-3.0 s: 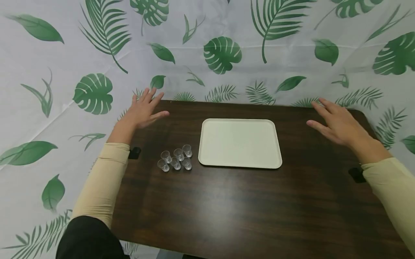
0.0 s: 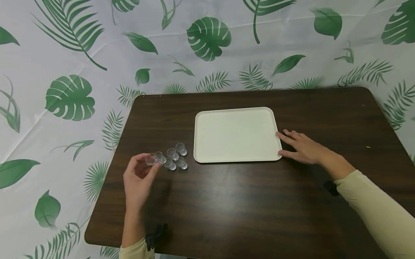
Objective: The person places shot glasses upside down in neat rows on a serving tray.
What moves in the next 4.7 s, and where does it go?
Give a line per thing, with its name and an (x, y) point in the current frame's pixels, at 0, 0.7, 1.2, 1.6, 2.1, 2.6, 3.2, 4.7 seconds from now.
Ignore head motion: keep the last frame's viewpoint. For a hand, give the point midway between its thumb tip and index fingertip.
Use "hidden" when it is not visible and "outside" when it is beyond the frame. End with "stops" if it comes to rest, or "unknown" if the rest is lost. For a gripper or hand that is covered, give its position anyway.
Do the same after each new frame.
clear shot glass: (151, 160) (241, 141) (257, 124) hidden hidden hidden (268, 119) (268, 119)
left hand: (157, 160) (249, 142) (262, 123) (267, 120) (271, 120) (275, 119) (276, 111) (153, 148)

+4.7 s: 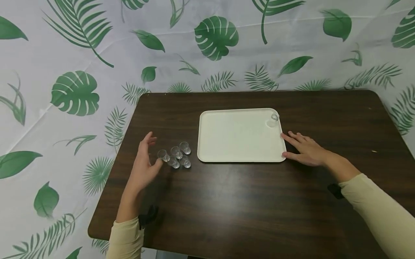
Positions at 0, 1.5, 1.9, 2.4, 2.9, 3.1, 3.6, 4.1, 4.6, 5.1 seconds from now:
clear shot glass: (163, 155) (159, 158) (144, 154) (159, 128) (205, 120) (220, 119) (247, 121) (258, 124) (264, 121) (264, 120)
left hand: (158, 146) (163, 158) (147, 154) (163, 130) (209, 122) (225, 122) (251, 122) (259, 122) (265, 119) (266, 117)

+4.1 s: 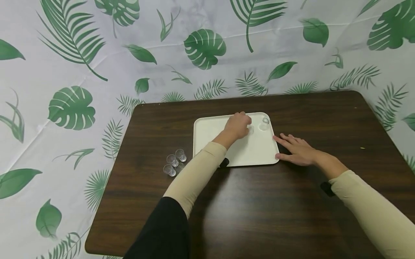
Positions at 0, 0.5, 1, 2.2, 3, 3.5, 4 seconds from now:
left hand: (251, 125) (256, 123) (257, 121) (206, 102) (163, 165) (168, 169) (170, 169)

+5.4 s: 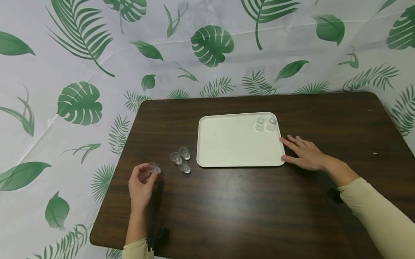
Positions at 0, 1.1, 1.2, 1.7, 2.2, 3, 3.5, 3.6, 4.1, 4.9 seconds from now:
clear shot glass: (154, 168) (184, 121) (192, 119) (227, 123) (244, 124) (252, 124) (252, 124) (252, 124) (249, 124) (249, 124)
left hand: (155, 169) (188, 121) (197, 119) (232, 124) (245, 123) (251, 125) (252, 123) (253, 122) (250, 120) (208, 113)

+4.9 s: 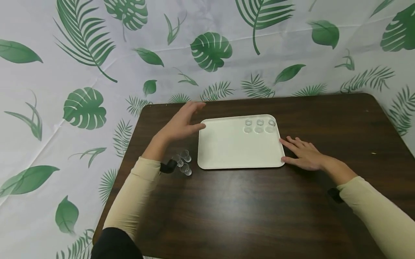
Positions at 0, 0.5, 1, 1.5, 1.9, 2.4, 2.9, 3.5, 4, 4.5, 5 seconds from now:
clear shot glass: (178, 160) (178, 160) (178, 160) (177, 161) (174, 161) (162, 164) (147, 151) (171, 124) (201, 119) (227, 121) (236, 125)
left hand: (207, 115) (171, 150) (179, 160) (180, 161) (178, 161) (166, 164) (152, 151) (176, 125) (206, 119) (229, 121) (238, 125)

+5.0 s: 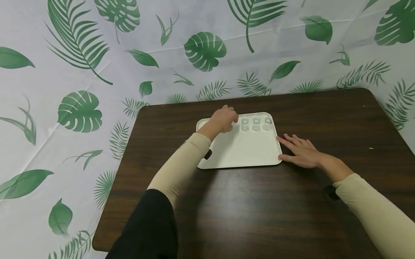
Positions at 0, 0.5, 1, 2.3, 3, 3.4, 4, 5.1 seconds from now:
clear shot glass: (182, 156) (182, 156) (182, 156) (182, 156) (181, 156) (179, 156) (159, 157) (160, 119)
left hand: (234, 124) (239, 125) (237, 122) (179, 146) (183, 155) (181, 155) (162, 157) (167, 120)

